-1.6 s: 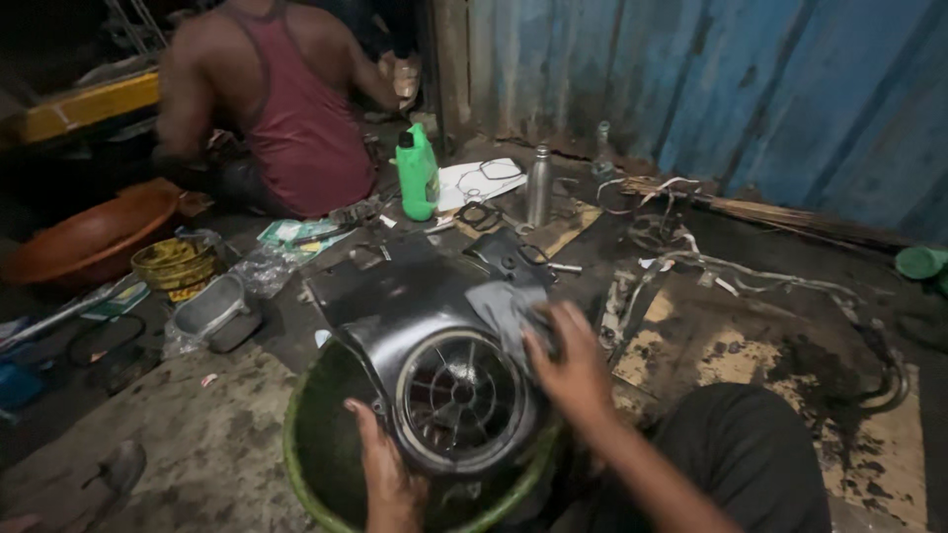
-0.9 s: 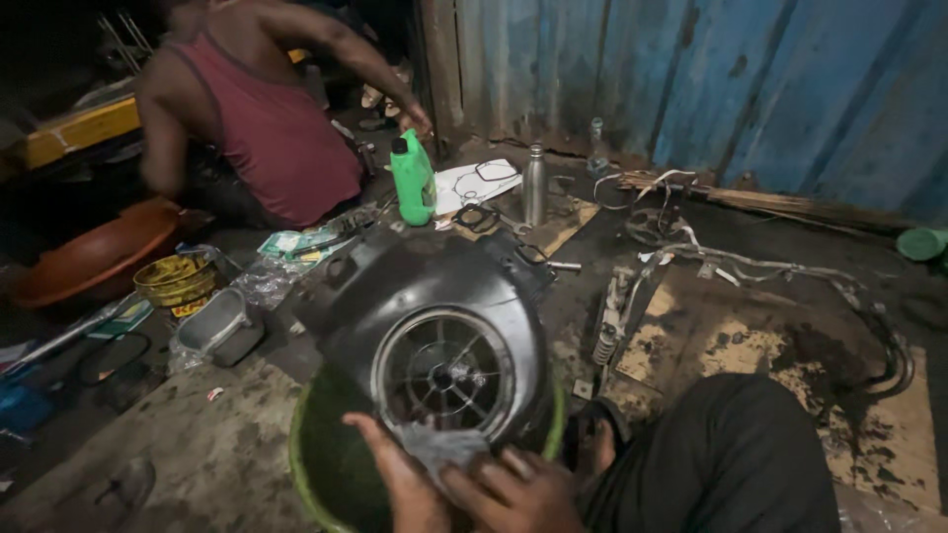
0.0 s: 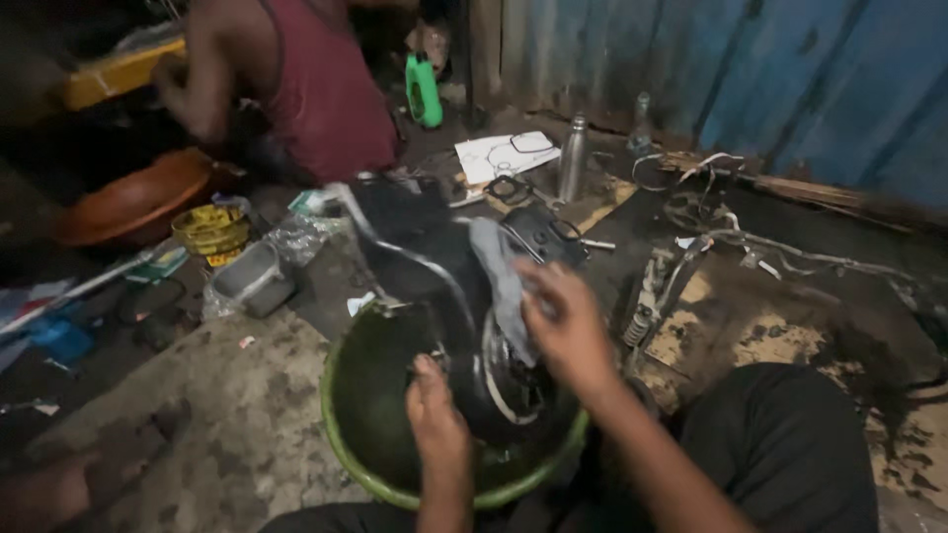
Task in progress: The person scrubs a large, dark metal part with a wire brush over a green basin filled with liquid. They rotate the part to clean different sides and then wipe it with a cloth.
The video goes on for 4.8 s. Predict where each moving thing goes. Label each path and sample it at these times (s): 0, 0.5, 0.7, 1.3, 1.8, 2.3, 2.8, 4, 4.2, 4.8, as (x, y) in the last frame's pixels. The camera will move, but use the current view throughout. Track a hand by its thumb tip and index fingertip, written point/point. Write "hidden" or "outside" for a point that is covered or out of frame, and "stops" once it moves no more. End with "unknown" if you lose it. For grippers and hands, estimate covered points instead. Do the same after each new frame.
black engine fan cover with round grille: (452, 303) (451, 302) (466, 290) (471, 305) (477, 280) (453, 311) (449, 321) (488, 316) (490, 319) (451, 330)
gray cloth: (504, 289) (507, 331) (528, 284) (549, 390) (564, 287) (539, 342) (515, 357) (535, 298) (497, 360) (572, 369)
left hand: (423, 362)/(457, 362) (441, 354)/(475, 362) (469, 366)/(489, 373) (442, 357)/(479, 362) (453, 365)/(479, 384) (393, 361)/(434, 336) (410, 360)/(448, 350) (448, 385)/(456, 387) (422, 387)/(423, 375) (373, 383)/(395, 365)
right hand: (526, 297)/(519, 265) (518, 369)/(521, 337) (529, 300)/(536, 272) (549, 422)/(559, 373) (560, 294)/(569, 269) (545, 352)/(548, 318) (525, 382)/(515, 334) (553, 338)/(555, 298) (550, 381)/(543, 348) (581, 365)/(557, 360)

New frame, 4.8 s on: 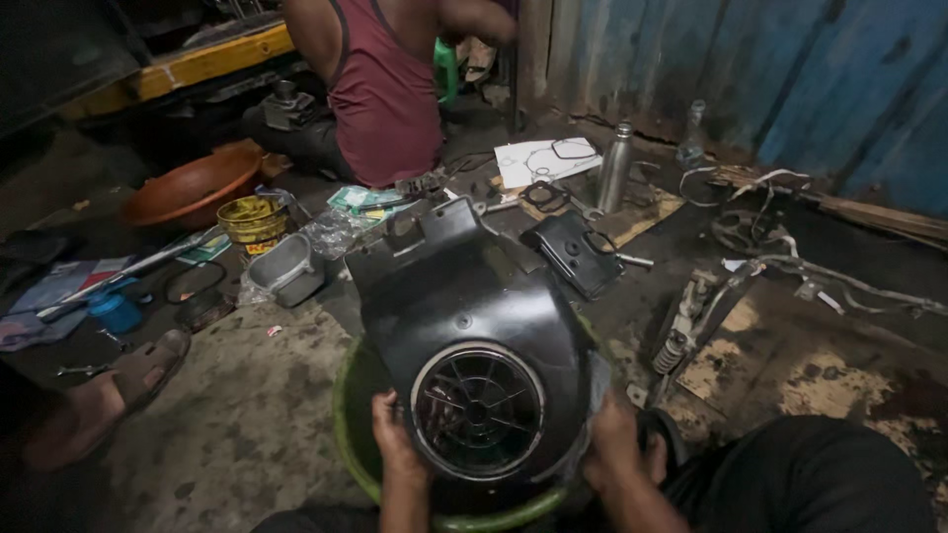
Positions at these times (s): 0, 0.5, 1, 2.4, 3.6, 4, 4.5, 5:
black engine fan cover with round grille: (471, 341) (492, 359) (533, 408) (465, 367) (548, 330) (536, 312) (527, 346) (553, 325)
gray cloth: (595, 392) (613, 377) (666, 364) (626, 359) (717, 372) (680, 338) (664, 351) (675, 345)
left hand: (388, 389)/(412, 372) (310, 384)/(324, 347) (491, 395)/(450, 389) (497, 500)/(494, 464) (373, 378)/(362, 340) (408, 394)/(375, 365) (419, 476)/(425, 428) (497, 423)/(499, 416)
right hand: (606, 389)/(581, 381) (629, 386)/(655, 361) (683, 371)/(698, 343) (631, 351)/(613, 333) (705, 356)/(720, 351) (692, 344)/(689, 322) (671, 352)/(674, 342) (688, 343)/(689, 331)

